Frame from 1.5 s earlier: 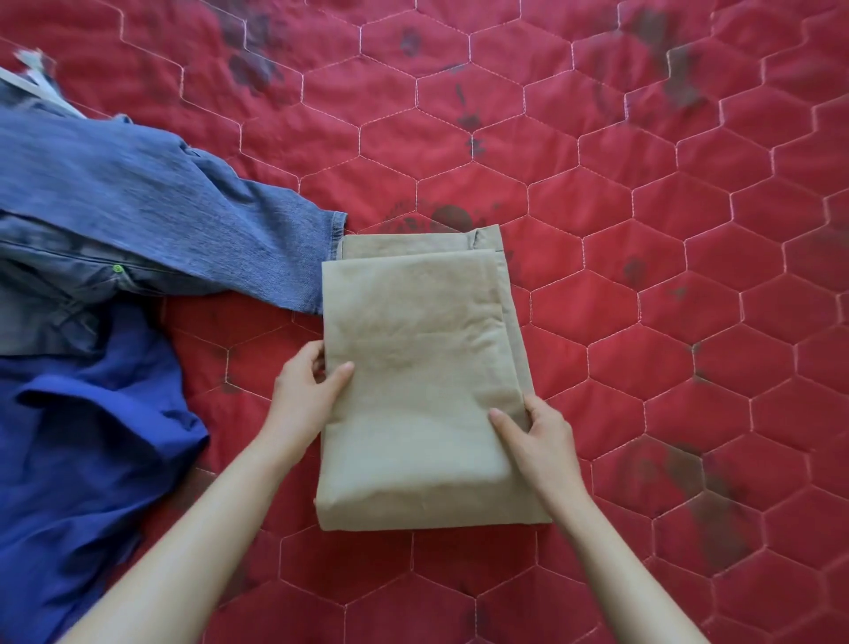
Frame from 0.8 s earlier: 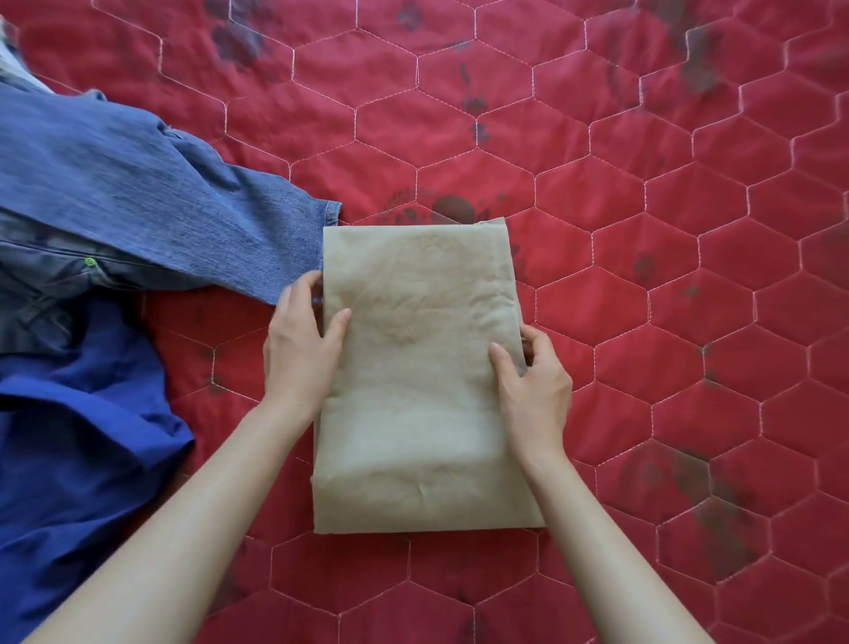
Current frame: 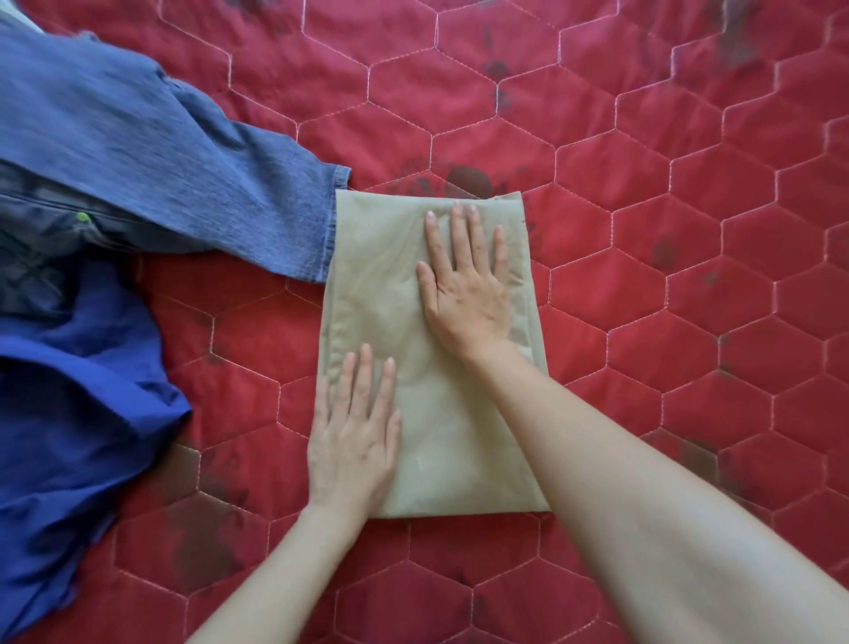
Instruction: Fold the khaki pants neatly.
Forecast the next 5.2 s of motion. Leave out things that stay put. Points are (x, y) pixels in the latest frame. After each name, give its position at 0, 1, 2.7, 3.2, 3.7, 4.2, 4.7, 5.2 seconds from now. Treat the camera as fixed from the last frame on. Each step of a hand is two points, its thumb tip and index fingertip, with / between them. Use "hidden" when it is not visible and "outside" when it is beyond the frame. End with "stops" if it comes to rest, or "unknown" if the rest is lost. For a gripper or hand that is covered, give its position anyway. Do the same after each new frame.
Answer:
khaki pants: (428, 352) (432, 381) (477, 429) (462, 546) (459, 605) (456, 573) (460, 542) (445, 582)
left hand: (392, 411)/(383, 361) (381, 446)/(378, 393) (466, 236)/(502, 197) (328, 386)/(315, 321) (378, 489)/(387, 434) (363, 506)/(367, 449) (350, 420)/(336, 368) (317, 453)/(269, 407)
right hand: (428, 263)/(437, 216) (508, 269)/(544, 234) (452, 475)/(515, 476) (569, 433)/(587, 390) (397, 473)/(399, 425) (532, 474)/(546, 428) (499, 378)/(513, 332) (563, 416)/(590, 374)

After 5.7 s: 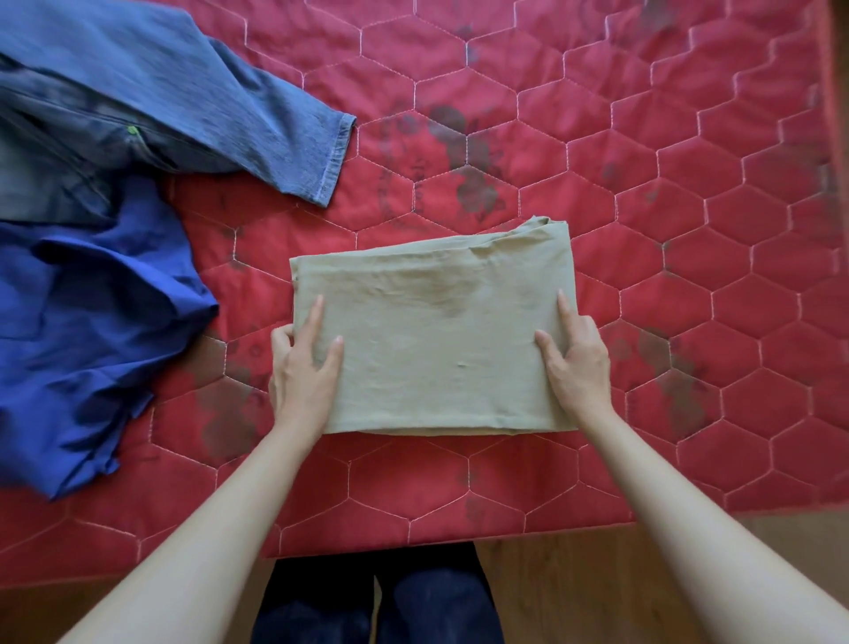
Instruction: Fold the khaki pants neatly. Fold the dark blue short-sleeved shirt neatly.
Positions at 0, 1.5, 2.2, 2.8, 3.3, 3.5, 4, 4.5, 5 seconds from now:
khaki pants: (435, 332) (699, 171) (742, 162) (600, 212) (600, 212) (600, 212) (600, 212) (600, 212) hidden
dark blue short-sleeved shirt: (86, 332) (86, 332) (86, 332) (86, 332) (86, 332) (86, 332) (79, 321) outside hidden
left hand: (338, 336)/(316, 291) (683, 171)/(673, 137) (587, 217)/(556, 201) (243, 339)/(227, 322) outside outside (83, 469)/(65, 445) unknown
right hand: (539, 331)/(564, 288) (684, 164)/(681, 133) (722, 189)/(721, 162) (381, 301)/(378, 275) (25, 246)/(15, 211) outside (212, 339)/(185, 328) outside unknown

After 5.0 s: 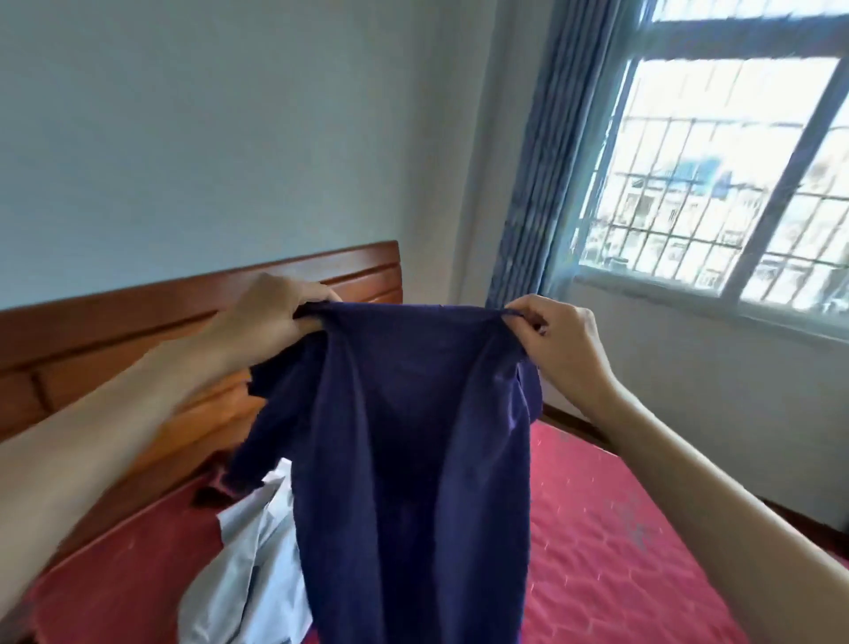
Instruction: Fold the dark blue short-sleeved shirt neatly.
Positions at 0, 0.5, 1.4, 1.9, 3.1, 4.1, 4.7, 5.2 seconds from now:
dark blue short-sleeved shirt: (411, 465) (521, 444) (568, 445) (516, 502) (527, 471) (574, 480) (619, 479) (540, 495)
left hand: (331, 323)/(344, 319) (535, 272)/(551, 231) (582, 235)/(590, 238) (678, 351)/(596, 276) (462, 258)/(508, 275) (559, 286)/(556, 275) (670, 199)/(663, 187) (570, 268)/(583, 241)
right hand: (510, 316)/(500, 313) (653, 170)/(629, 173) (706, 298)/(706, 309) (609, 232)/(617, 250) (675, 273)/(669, 261) (715, 275)/(736, 273) (698, 185)/(697, 162) (616, 271)/(624, 199)

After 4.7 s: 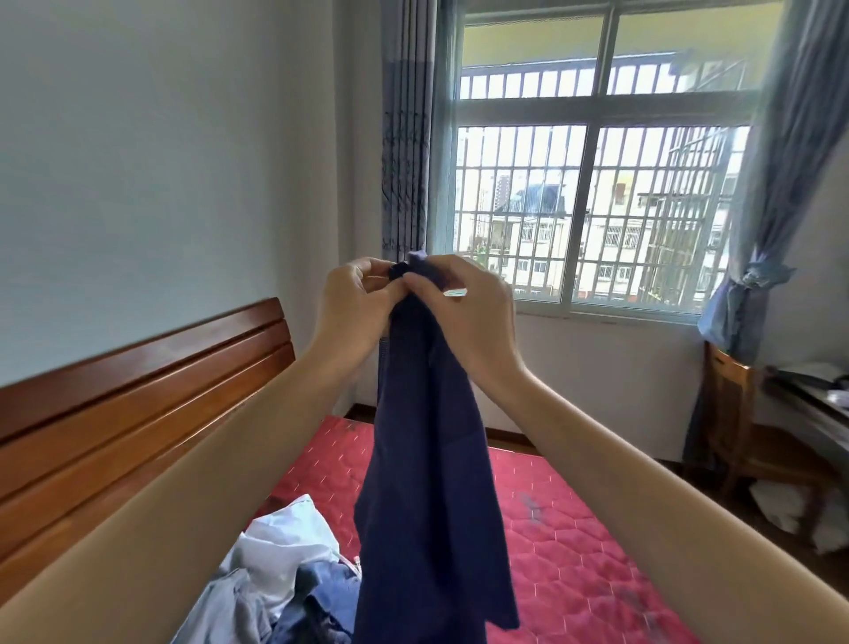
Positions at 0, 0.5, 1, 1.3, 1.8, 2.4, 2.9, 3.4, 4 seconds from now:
dark blue short-sleeved shirt: (427, 465) (382, 496) (371, 515) (394, 508) (425, 528) (425, 495) (410, 508) (474, 500) (489, 504)
left hand: (409, 279)/(406, 271) (366, 327)/(372, 308) (375, 362)/(373, 335) (345, 415)/(337, 382) (387, 483)/(401, 476) (395, 469)/(381, 461) (361, 449)/(368, 453) (460, 487)/(426, 453) (428, 470)/(424, 472)
right hand: (412, 273)/(413, 258) (391, 326)/(388, 279) (389, 331)/(397, 328) (424, 321)/(432, 319) (417, 329)/(434, 327) (432, 331)/(461, 345) (467, 319)/(475, 321) (487, 319)/(500, 318) (526, 338)/(538, 340)

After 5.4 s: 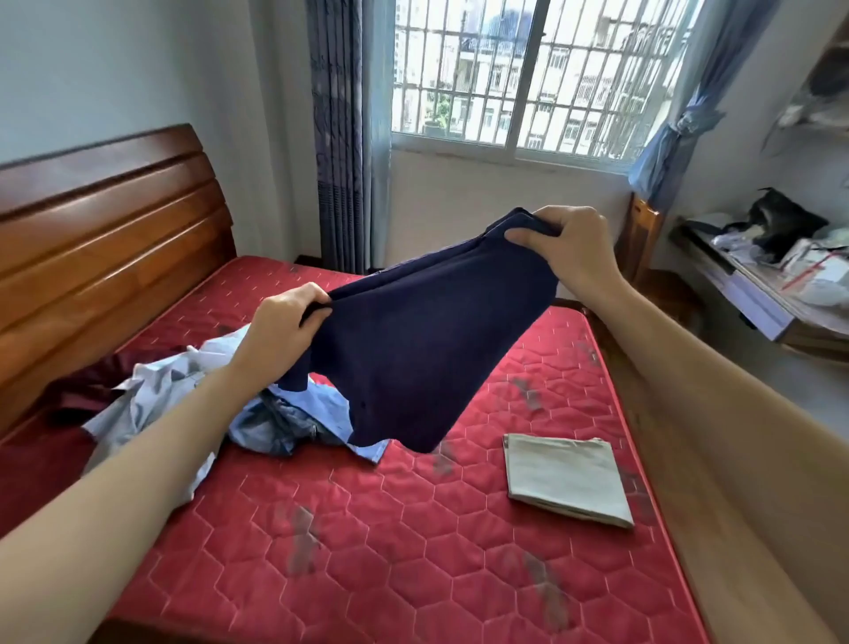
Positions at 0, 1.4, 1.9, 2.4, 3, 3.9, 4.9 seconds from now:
dark blue short-sleeved shirt: (418, 339) (435, 451) (438, 454) (436, 468) (439, 474) (434, 485) (433, 476)
left hand: (323, 312)/(325, 305) (386, 389)/(390, 385) (427, 436)/(421, 421) (410, 537)/(406, 515) (410, 561)/(400, 556) (424, 565)/(422, 542) (427, 503)/(425, 486)
right hand: (510, 226)/(520, 235) (457, 361)/(462, 361) (443, 421)/(447, 409) (470, 527)/(475, 512) (491, 570)/(495, 576) (452, 560)/(455, 540) (453, 487)/(458, 474)

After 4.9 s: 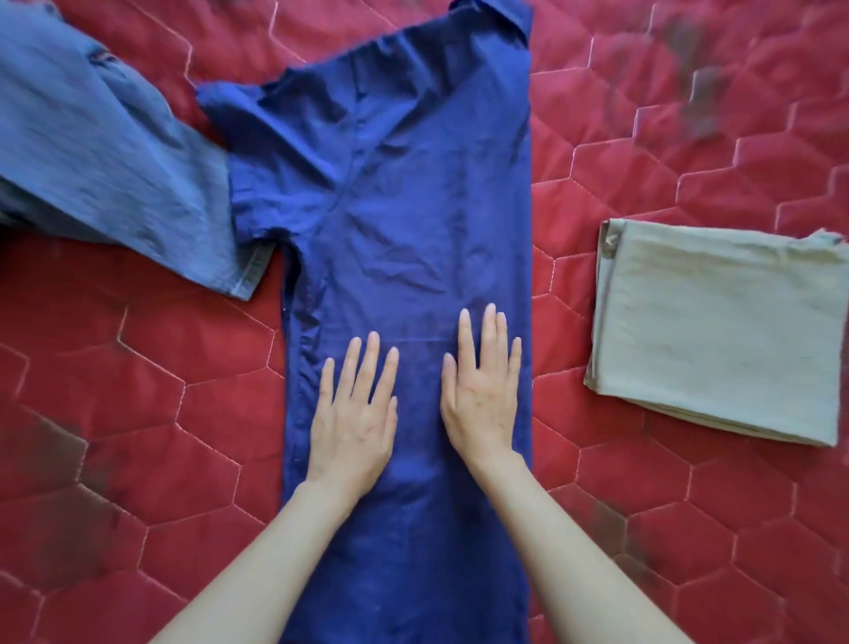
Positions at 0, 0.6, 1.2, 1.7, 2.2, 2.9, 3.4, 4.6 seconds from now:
dark blue short-sleeved shirt: (409, 325) (410, 304) (418, 281) (427, 281) (415, 307) (414, 309) (413, 329) (408, 438)
left hand: (388, 397)/(385, 349) (336, 207)/(326, 169) (261, 113)/(243, 90) (297, 17)/outside (341, 274)/(352, 225) (367, 278)/(367, 230) (367, 278)/(368, 230) (320, 633)/(334, 590)
right hand: (455, 355)/(471, 318) (452, 187)/(467, 150) (267, 243)/(250, 178) (356, 169)/(375, 128) (366, 102)/(383, 56) (299, 122)/(290, 82) (357, 176)/(352, 138) outside/(448, 620)

